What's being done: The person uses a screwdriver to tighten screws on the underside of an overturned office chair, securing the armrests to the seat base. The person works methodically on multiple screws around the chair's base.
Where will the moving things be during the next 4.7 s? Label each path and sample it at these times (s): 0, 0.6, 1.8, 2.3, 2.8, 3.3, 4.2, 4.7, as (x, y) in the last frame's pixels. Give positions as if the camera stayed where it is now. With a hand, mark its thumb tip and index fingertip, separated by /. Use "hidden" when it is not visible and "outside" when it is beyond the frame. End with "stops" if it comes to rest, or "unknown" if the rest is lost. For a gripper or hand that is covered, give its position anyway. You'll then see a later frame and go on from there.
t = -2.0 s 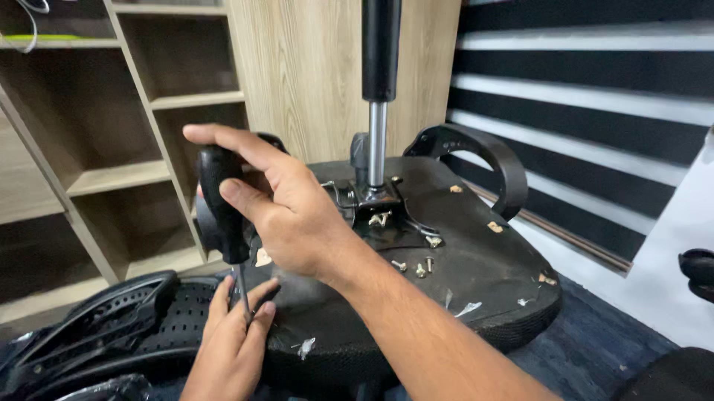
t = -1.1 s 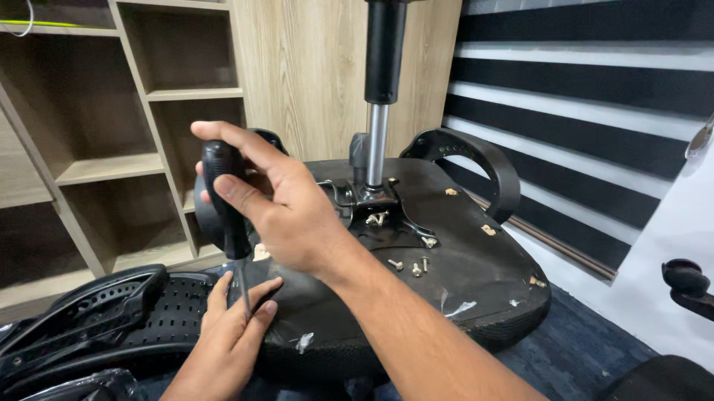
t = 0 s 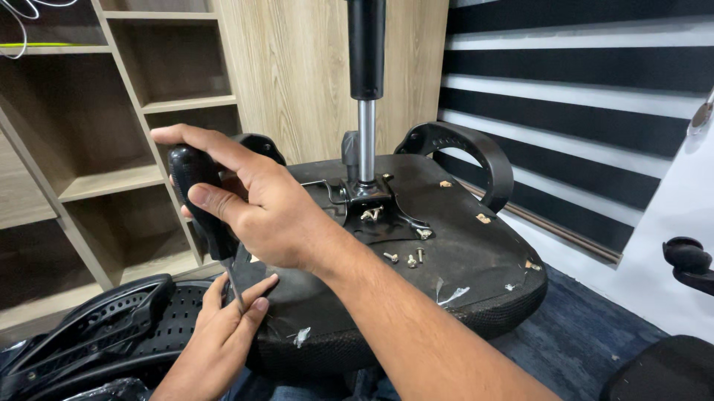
black-handled screwdriver: (216, 232) (218, 228) (224, 233) (206, 237) (210, 233) (227, 226) (215, 227) (200, 236)
left hand: (261, 301)/(273, 278) (263, 305)/(274, 280) (260, 307)/(271, 283) (259, 307)/(271, 280) (263, 303)/(266, 284) (261, 305)/(266, 283) (252, 309)/(270, 285) (251, 317)/(273, 291)
right hand: (185, 198)/(153, 133) (193, 191)/(168, 129) (182, 209)/(183, 140) (161, 213)/(140, 147) (159, 210)/(155, 140) (175, 198)/(203, 134) (150, 206)/(171, 137) (136, 213)/(125, 139)

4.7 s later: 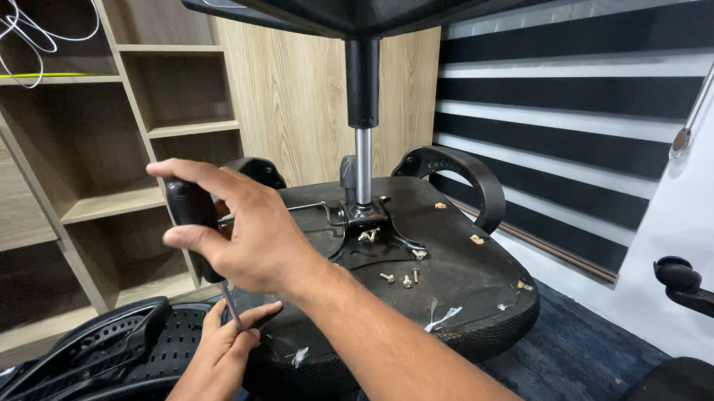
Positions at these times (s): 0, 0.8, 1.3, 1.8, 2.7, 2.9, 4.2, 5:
black-handled screwdriver: (210, 256) (227, 246) (227, 248) (239, 247) stops
left hand: (251, 336)/(273, 310) (258, 324)/(274, 298) (260, 322)/(274, 300) (258, 325)/(275, 297) (256, 318)/(272, 299) (257, 321)/(271, 297) (262, 315)/(274, 291) (261, 316)/(272, 291)
right hand: (154, 236)/(148, 170) (189, 212)/(188, 159) (196, 215)/(188, 162) (196, 218)/(213, 171) (203, 207)/(217, 154) (213, 206)/(216, 154) (208, 219)/(211, 167) (231, 205)/(231, 153)

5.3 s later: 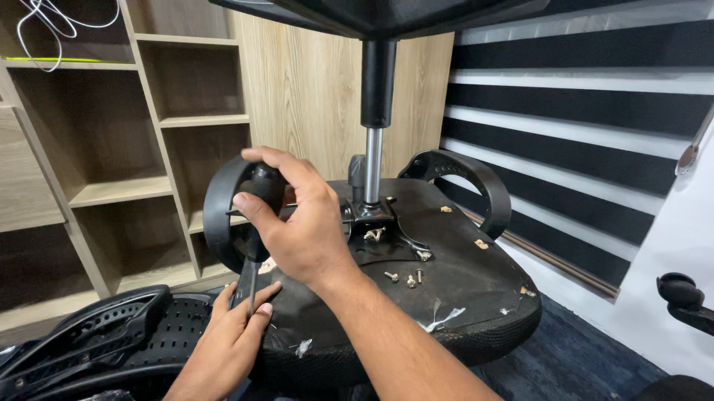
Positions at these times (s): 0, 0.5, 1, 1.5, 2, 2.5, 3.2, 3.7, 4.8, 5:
black-handled screwdriver: (258, 241) (254, 238) (259, 239) (258, 239) (260, 241) (246, 240) (246, 241) (248, 240) (242, 239) (242, 238)
left hand: (266, 306)/(276, 286) (265, 308)/(276, 284) (265, 309)/(279, 287) (262, 311)/(278, 286) (261, 311)/(276, 288) (258, 311)/(277, 286) stops
right hand: (238, 199)/(246, 154) (249, 200)/(243, 146) (249, 184)/(251, 144) (247, 190)/(250, 154) (239, 191)/(253, 163) (241, 202)/(238, 144) (232, 202)/(238, 143) (215, 199)/(230, 155) (225, 207)/(224, 142) (226, 209)/(223, 145)

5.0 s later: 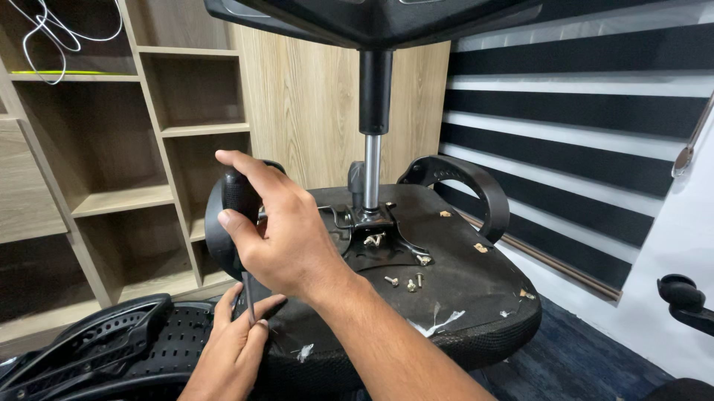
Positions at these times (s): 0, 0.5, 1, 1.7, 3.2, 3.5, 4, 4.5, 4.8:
black-handled screwdriver: (242, 246) (248, 246) (248, 244) (240, 247) (246, 244) (235, 246) (238, 245) (251, 241) (261, 244)
right hand: (226, 218)/(223, 155) (225, 207)/(230, 153) (225, 213)/(231, 155) (195, 220)/(211, 165) (217, 214)/(228, 155) (211, 220)/(202, 154) (213, 219)/(203, 154) (238, 211)/(236, 148) (249, 203)/(256, 149)

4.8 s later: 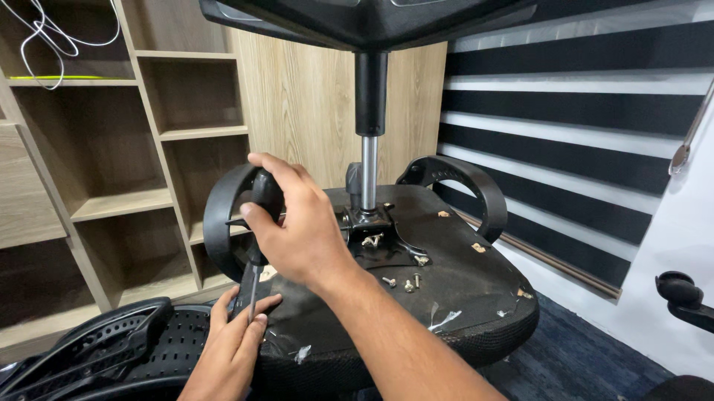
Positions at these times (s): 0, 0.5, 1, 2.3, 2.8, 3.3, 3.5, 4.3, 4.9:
black-handled screwdriver: (258, 247) (263, 246) (241, 249) (234, 248) (222, 249) (216, 253) (232, 248) (230, 248) (238, 249)
right hand: (245, 207)/(252, 153) (243, 206)/(267, 160) (213, 224)/(217, 161) (189, 222)/(217, 163) (188, 225)/(190, 157) (175, 233)/(175, 168) (185, 225)/(214, 166) (212, 218)/(205, 158) (224, 219)/(212, 157)

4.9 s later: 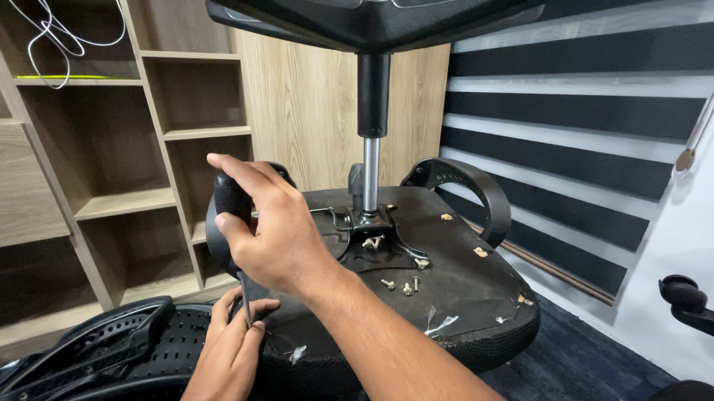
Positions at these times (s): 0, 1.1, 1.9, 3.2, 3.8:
black-handled screwdriver: (239, 250) (245, 246) (229, 248) (231, 250) (219, 253)
right hand: (225, 219)/(214, 157) (211, 221)/(237, 154) (227, 229)/(199, 169) (205, 226)/(199, 169) (199, 228)/(172, 174)

